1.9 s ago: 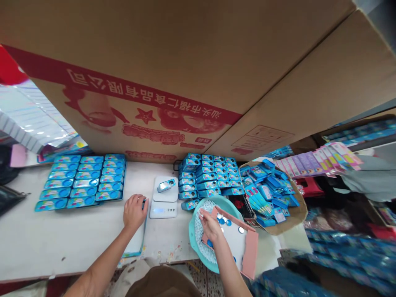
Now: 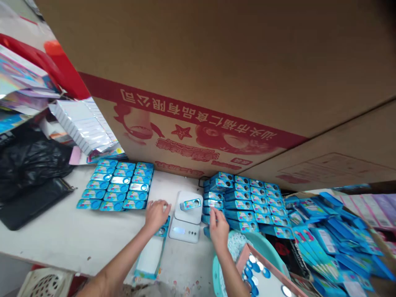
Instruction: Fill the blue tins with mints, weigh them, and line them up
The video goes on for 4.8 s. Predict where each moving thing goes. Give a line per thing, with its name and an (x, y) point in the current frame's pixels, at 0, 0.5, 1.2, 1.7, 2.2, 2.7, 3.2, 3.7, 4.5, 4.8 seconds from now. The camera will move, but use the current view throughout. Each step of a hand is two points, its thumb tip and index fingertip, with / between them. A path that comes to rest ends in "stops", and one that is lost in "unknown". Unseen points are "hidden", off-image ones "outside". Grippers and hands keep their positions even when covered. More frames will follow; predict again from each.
left hand: (169, 203)/(168, 205) (184, 178)/(188, 179) (183, 189)/(181, 188) (200, 199)/(199, 198) (159, 232)/(157, 227) (150, 253)/(150, 247) (139, 251)/(142, 247) (140, 248)/(142, 245) (143, 245)/(145, 241) (189, 218)/(188, 207)
right hand: (212, 210)/(209, 207) (234, 267)/(229, 263) (227, 264)/(224, 253) (229, 261)/(221, 256) (229, 263)/(222, 260) (233, 247)/(224, 244) (205, 198)/(202, 199) (202, 198)/(199, 196) (202, 200)/(199, 199) (221, 230)/(217, 228)

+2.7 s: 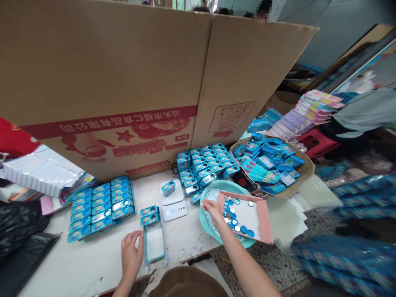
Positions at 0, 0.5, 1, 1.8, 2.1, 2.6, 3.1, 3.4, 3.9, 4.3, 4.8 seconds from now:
blue mint tin: (168, 187) (168, 187) (168, 187) (168, 187) (168, 188) (168, 218) (154, 226) stops
blue mint tin: hidden hidden hidden hidden hidden hidden hidden hidden (184, 155) (187, 159) (173, 187)
left hand: (144, 235)/(144, 234) (135, 240)/(138, 238) (137, 239)/(139, 238) (138, 236)/(141, 234) (165, 198)/(162, 192) (165, 224)/(168, 213) (150, 234)/(157, 224) (154, 227)/(155, 210) (179, 180)/(172, 166) (187, 162)/(178, 152) (171, 191)/(167, 185)
right hand: (202, 200)/(199, 203) (173, 180)/(172, 182) (173, 182)/(171, 182) (173, 183)/(171, 183) (191, 194)/(190, 195) (209, 215)/(207, 211) (203, 240)/(198, 238) (207, 241)/(202, 240) (214, 224)/(209, 228) (230, 221)/(223, 221) (234, 229)/(228, 228)

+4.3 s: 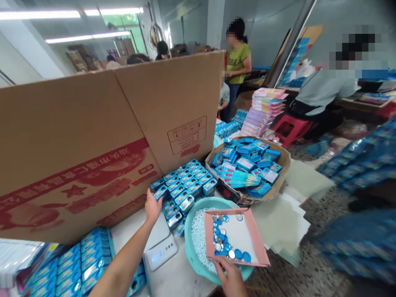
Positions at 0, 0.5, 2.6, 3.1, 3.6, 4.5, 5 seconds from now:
blue mint tin: (160, 193) (147, 231) hidden (146, 236) stops
left hand: (161, 195)/(149, 187) (147, 236)/(143, 230) unknown
right hand: (214, 260)/(209, 260) (221, 269)/(217, 268) unknown

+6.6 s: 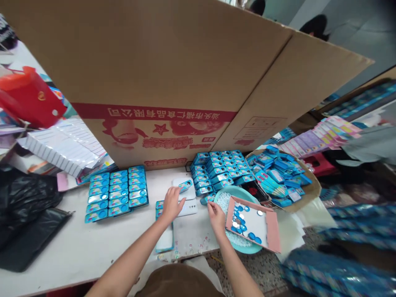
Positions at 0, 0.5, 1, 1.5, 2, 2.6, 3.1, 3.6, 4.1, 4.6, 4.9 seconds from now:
blue mint tin: (184, 186) (190, 208) (167, 229) (167, 226) stops
blue mint tin: hidden hidden hidden hidden (211, 152) (211, 161) (178, 247) (188, 221) (188, 184) (187, 188) (187, 188)
left hand: (183, 199)/(182, 191) (187, 215)/(192, 206) (164, 237)/(171, 227) (166, 226)/(173, 211) (208, 172)/(207, 160) (206, 167)/(207, 160) (177, 255)/(176, 242) (190, 227)/(188, 216) (191, 188)/(190, 181) (187, 212)/(181, 205) (189, 231)/(183, 224)
right hand: (209, 205)/(207, 204) (212, 245)/(208, 243) (208, 243)/(204, 242) (216, 243)/(211, 243) (233, 225)/(227, 225) (243, 224)/(237, 224) (230, 224)/(225, 225) (222, 216)/(216, 213) (224, 219)/(216, 212) (222, 218)/(217, 214) (221, 216)/(217, 214)

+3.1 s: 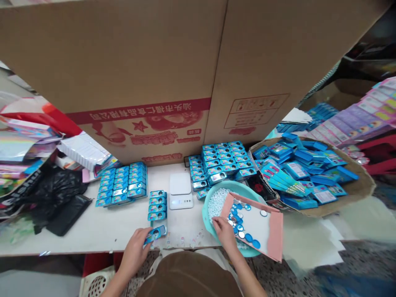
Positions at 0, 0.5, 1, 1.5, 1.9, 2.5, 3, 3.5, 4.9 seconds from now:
blue mint tin: (155, 234) (169, 213) (179, 179) stops
left hand: (151, 241)/(153, 230) (166, 218)/(167, 208) (179, 182)/(180, 176) (168, 205)/(164, 197) (167, 221)/(164, 215) (164, 222)/(162, 217) (155, 233)/(152, 228) (143, 250)/(141, 246) (148, 234)/(146, 228)
right hand: (215, 220)/(211, 220) (212, 211)/(208, 208) (213, 215)/(208, 207) (212, 214)/(209, 209) (212, 211)/(208, 209) (210, 205)/(209, 205) (183, 176)/(184, 178) (182, 180)/(180, 181) (211, 215)/(209, 214)

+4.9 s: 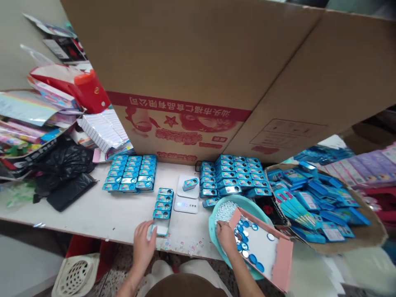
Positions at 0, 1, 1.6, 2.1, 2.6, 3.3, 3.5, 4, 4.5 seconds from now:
blue mint tin: (191, 183) (162, 224) (164, 216) stops
blue mint tin: hidden hidden hidden (233, 184) (237, 186) (194, 182) (193, 179) stops
left hand: (157, 227)/(155, 221) (152, 233)/(163, 224) (167, 225)/(170, 208) (212, 206)/(212, 192) (234, 190)/(237, 189) (191, 186)/(193, 178) (191, 181)/(193, 175) (186, 187)/(184, 173) (188, 184)/(186, 171)
right hand: (220, 223)/(216, 222) (213, 249)/(211, 241) (205, 268)/(201, 259) (231, 259)/(226, 251) (261, 254)/(253, 248) (243, 257)/(237, 251) (246, 267)/(240, 261) (237, 265)/(232, 257) (240, 265)/(235, 258)

